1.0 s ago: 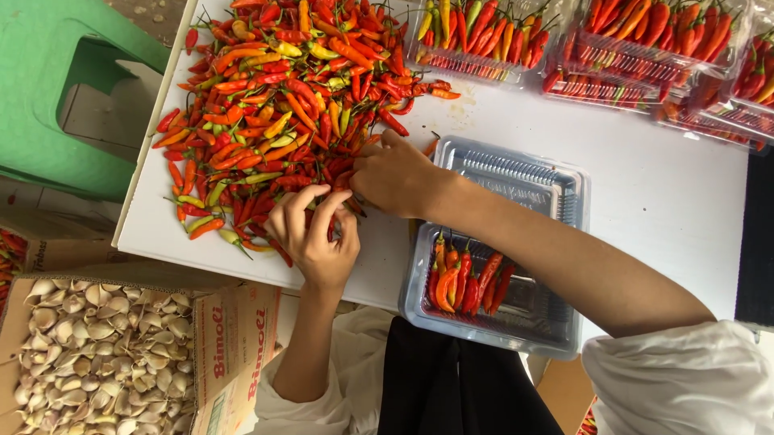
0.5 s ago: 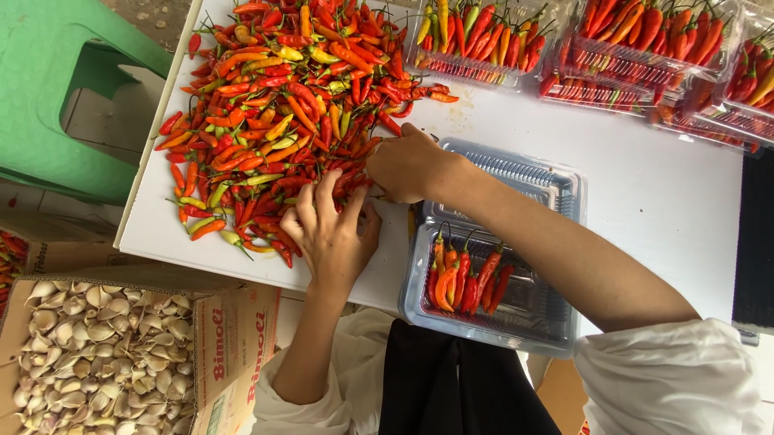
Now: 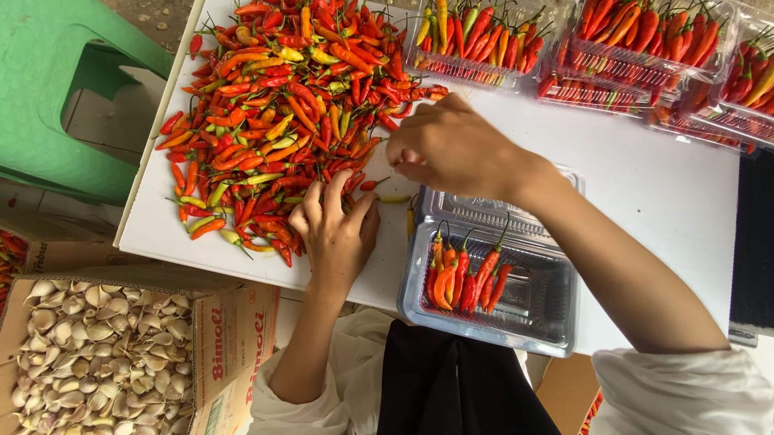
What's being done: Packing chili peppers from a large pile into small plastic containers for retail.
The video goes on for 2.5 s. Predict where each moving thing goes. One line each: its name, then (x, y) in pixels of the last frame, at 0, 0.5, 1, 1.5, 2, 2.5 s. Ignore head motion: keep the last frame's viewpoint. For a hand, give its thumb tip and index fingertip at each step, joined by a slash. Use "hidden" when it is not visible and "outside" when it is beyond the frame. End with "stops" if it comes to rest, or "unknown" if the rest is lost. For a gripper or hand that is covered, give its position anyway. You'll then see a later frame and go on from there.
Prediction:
red chili pepper: (410, 156) (523, 231) (519, 270) (513, 274) (509, 272) (507, 284)
small yellow-green chili pepper: (394, 198) (381, 206) (515, 276) (501, 254) (503, 248) (503, 247)
left hand: (367, 200)/(370, 201) (361, 195)/(369, 192) (523, 254)/(528, 255) (505, 240)/(507, 239) (503, 234)/(505, 232) (503, 234)/(505, 232)
right hand: (401, 177)/(398, 169) (551, 239)/(541, 226) (542, 260)/(530, 251) (537, 266)/(519, 257) (533, 263)/(512, 256) (528, 274)/(509, 264)

